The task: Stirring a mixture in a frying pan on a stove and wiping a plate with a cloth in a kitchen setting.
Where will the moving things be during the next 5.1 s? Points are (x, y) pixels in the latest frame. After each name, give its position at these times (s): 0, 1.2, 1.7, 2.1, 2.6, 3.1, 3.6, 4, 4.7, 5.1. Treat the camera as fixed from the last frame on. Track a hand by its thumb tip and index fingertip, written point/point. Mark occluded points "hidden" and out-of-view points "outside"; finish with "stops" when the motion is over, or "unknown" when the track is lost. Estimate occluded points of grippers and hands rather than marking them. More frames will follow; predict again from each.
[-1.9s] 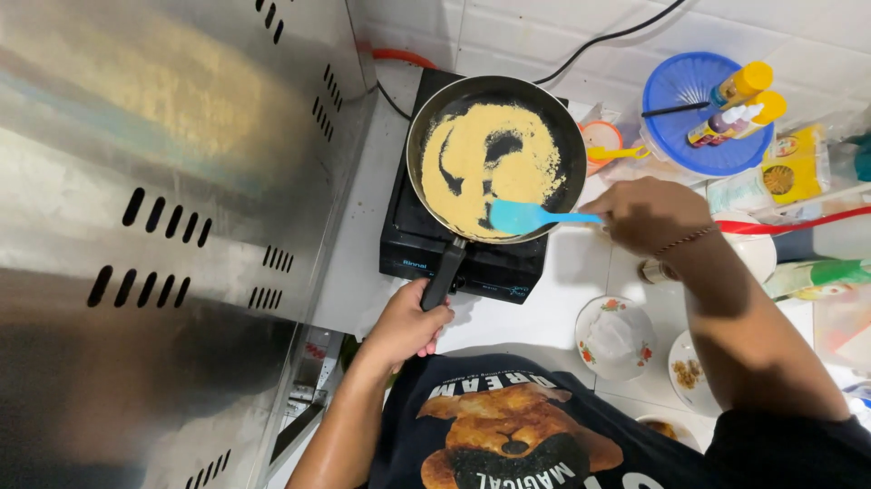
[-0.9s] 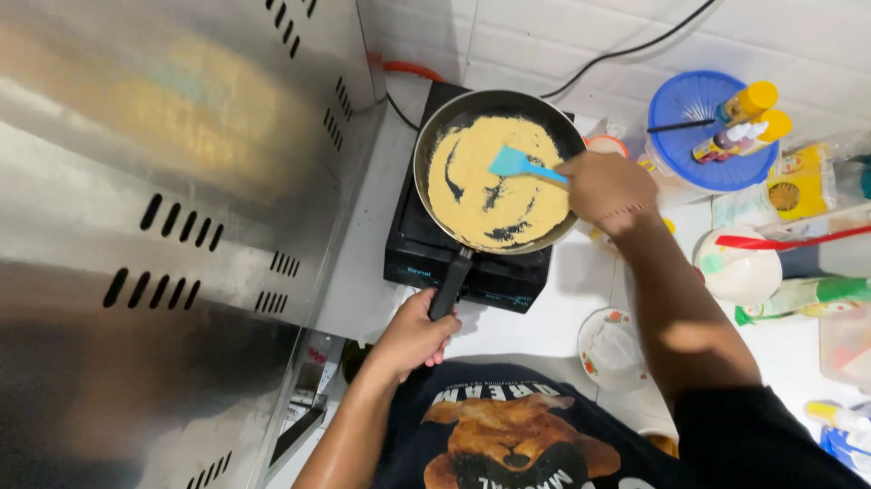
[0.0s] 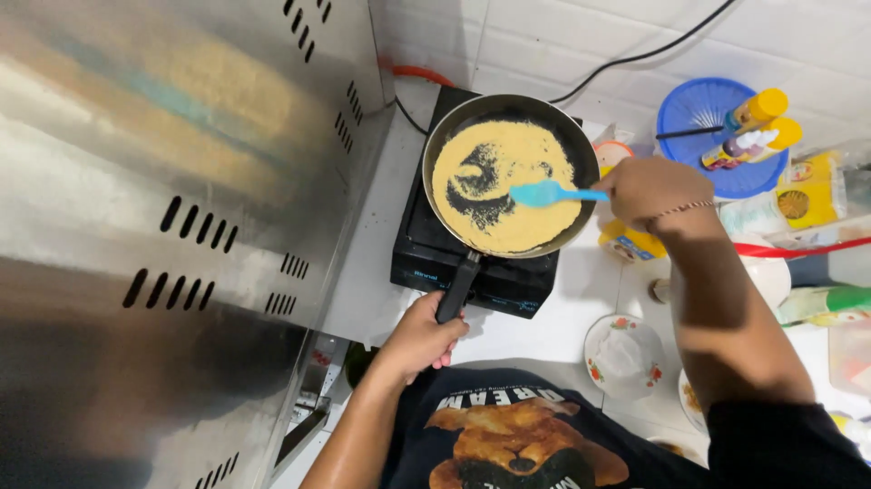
blue silicone spatula: (553, 194) (562, 150) (548, 126) (487, 160) (477, 160) (486, 134) (495, 174) (584, 207) (585, 185) (513, 200)
left hand: (461, 327)/(464, 320) (454, 303)/(452, 309) (451, 301)/(450, 308) (451, 301)/(450, 314) (454, 302)/(451, 315) (453, 303)/(452, 314) (457, 299)/(449, 308) (460, 301)/(447, 314) (456, 288)/(455, 317) (471, 295)/(478, 322)
right hand: (619, 199)/(610, 218) (625, 186)/(605, 162) (608, 153)/(593, 140) (561, 161)/(535, 155) (543, 183)/(518, 173) (563, 156)/(530, 145) (565, 175)/(536, 171) (708, 200)/(640, 194) (665, 212)/(619, 189) (573, 249)/(553, 224)

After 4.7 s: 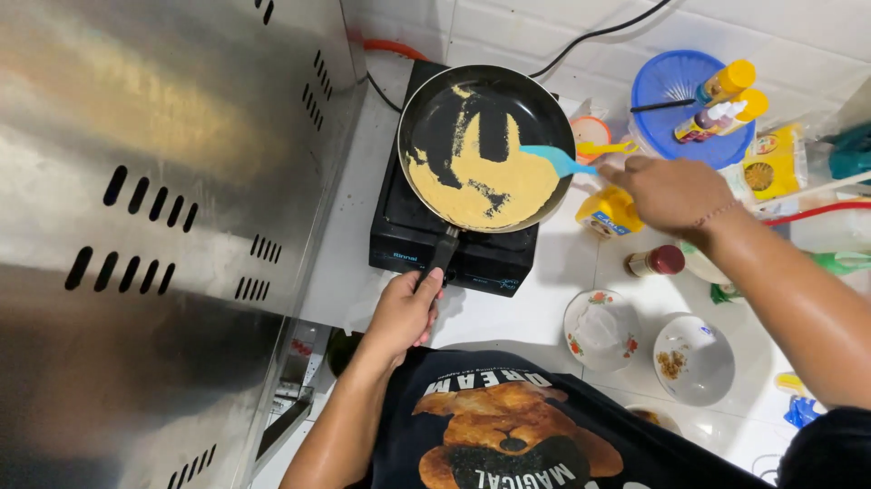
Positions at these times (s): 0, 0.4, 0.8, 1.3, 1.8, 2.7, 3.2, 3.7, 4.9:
black frying pan: (486, 149) (482, 150) (479, 177) (461, 156) (499, 136) (497, 143) stops
blue silicone spatula: (563, 163) (492, 179) (568, 155) (658, 134) (519, 126) (550, 145) (518, 134) (484, 186) (516, 132)
left hand: (438, 270)/(437, 299) (453, 276)/(461, 303) (443, 336)/(431, 338) (417, 342)/(414, 339) (452, 302)/(456, 298) stops
right hand: (641, 187)/(597, 166) (553, 227)/(533, 203) (633, 240)/(614, 194) (713, 252)/(697, 185) (560, 153)/(538, 143) (582, 155)/(579, 161) (564, 142)/(545, 143) (539, 178)/(525, 180) (571, 146)/(533, 143)

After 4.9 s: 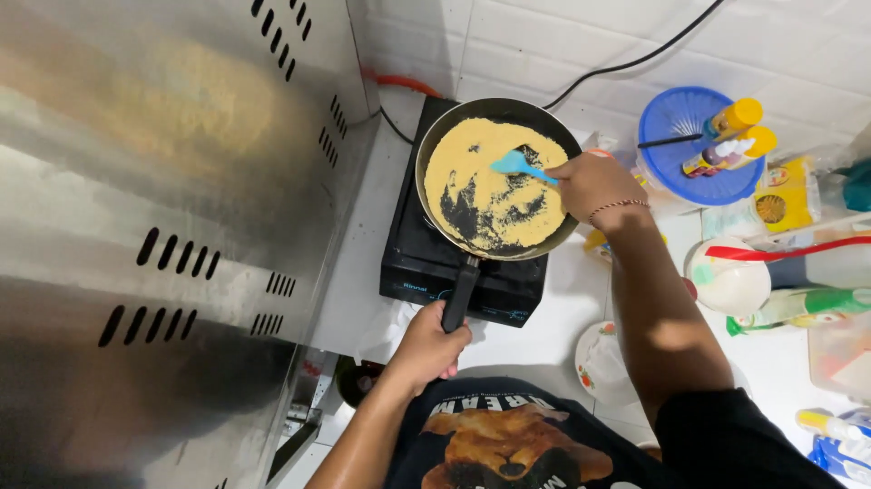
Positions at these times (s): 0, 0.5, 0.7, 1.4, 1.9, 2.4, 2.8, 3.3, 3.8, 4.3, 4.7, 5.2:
black frying pan: (499, 179) (499, 177) (499, 176) (500, 177) (501, 179) (502, 181) (498, 189) (543, 165) (526, 188) (500, 186) (504, 174) (505, 167)
blue silicone spatula: (524, 167) (528, 142) (523, 173) (500, 208) (518, 190) (528, 191) (578, 179) (798, 200) (763, 202) (591, 174) (523, 170) (518, 147)
left hand: (461, 334)/(463, 331) (463, 330)/(465, 329) (463, 333)/(465, 329) (464, 331)/(466, 329) (464, 329)/(465, 328) (459, 326)/(463, 321) (461, 337)/(466, 333) (495, 324)/(492, 322) (487, 356)/(484, 354) (458, 348)/(465, 345) (460, 333)/(464, 331) (453, 324)/(455, 324)
right hand: (578, 182)/(540, 177) (591, 164)/(546, 150) (577, 170)/(562, 176) (554, 204)/(539, 205) (571, 198)/(555, 197) (591, 238)/(569, 220) (618, 247)/(609, 223) (769, 308)/(779, 257) (762, 312)/(772, 263) (636, 212)/(631, 207) (575, 198)/(558, 186) (572, 157)/(545, 160)

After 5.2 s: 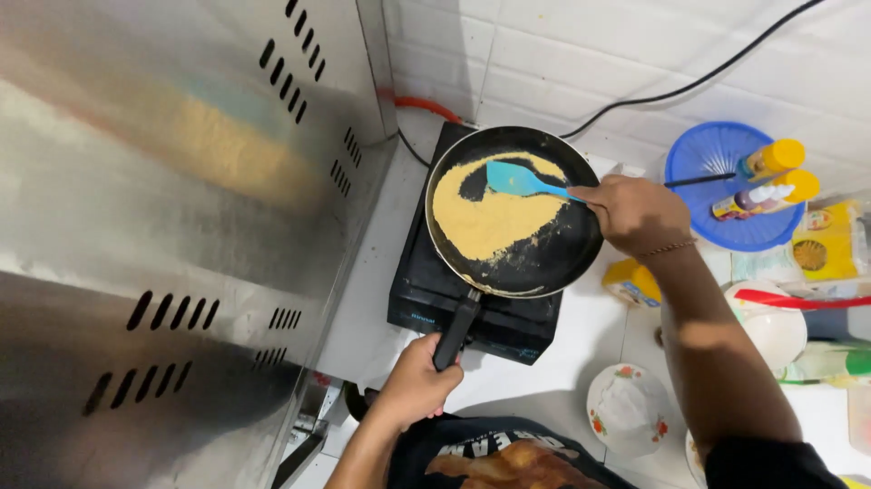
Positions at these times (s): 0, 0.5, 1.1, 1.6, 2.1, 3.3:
blue silicone spatula: (531, 185) (514, 228) (536, 225) (557, 244) hidden hidden
left hand: (454, 368)/(456, 369) (465, 363)/(468, 359) (462, 356)/(467, 344) (411, 345)/(450, 377) outside outside
right hand: (587, 198)/(560, 198) (559, 241)/(554, 251) (572, 275)/(570, 228) outside outside outside

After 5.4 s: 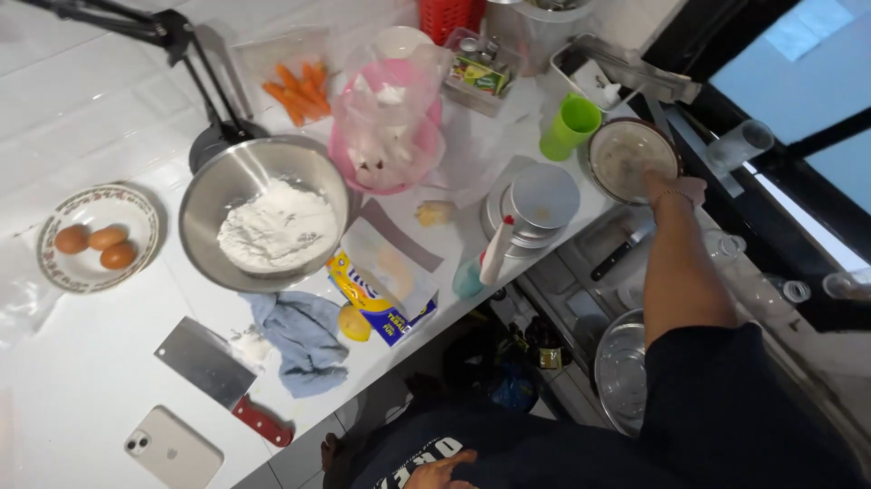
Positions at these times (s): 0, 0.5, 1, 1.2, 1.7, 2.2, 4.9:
brown-rimmed beige plate: (633, 160) (629, 160) (655, 167) (685, 164) (804, 285) hidden (601, 222)
white plate with pink flowers: hidden hidden (622, 155) (622, 155) (622, 155) (639, 180) (381, 479)
right hand: (641, 166)/(687, 188) (638, 193)/(656, 197) (688, 184)/(694, 173) (720, 173)/(726, 157) (825, 338)/(826, 325) unknown

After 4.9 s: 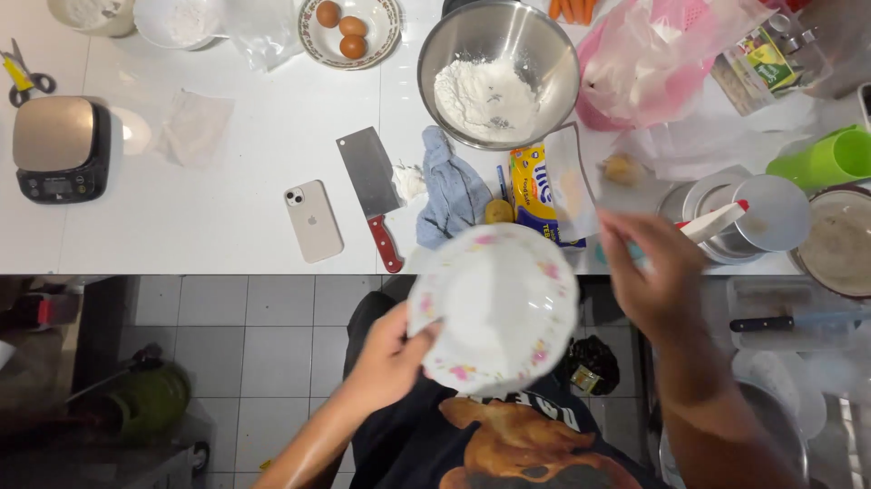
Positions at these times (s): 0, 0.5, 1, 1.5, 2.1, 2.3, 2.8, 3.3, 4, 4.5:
white plate with pink flowers: (493, 310) (268, 294) (297, 300) (336, 322) (245, 332) (269, 328) (255, 383) (256, 358) (201, 357) (171, 393)
white paper tissue: (572, 183) (695, 129) (611, 148) (285, 295) (324, 346) (343, 328) (288, 276) (313, 358) (261, 380) (253, 387)
left hand: (438, 325)/(443, 326) (277, 357)/(261, 316) (301, 375)/(311, 331) (318, 386)/(314, 316) (225, 369)/(218, 308) (237, 366)/(247, 312) (205, 390)/(237, 308) (211, 388)/(254, 312) (161, 406)/(194, 311) (139, 438)/(189, 334)
right hand: (617, 243)/(627, 230) (700, 160)/(707, 137) (624, 161)/(623, 161) (316, 412)/(281, 330) (328, 426)/(301, 371) (384, 337)/(360, 299) (280, 295)/(283, 296) (312, 353)/(327, 370) (255, 353)/(269, 373) (253, 392)/(266, 407)

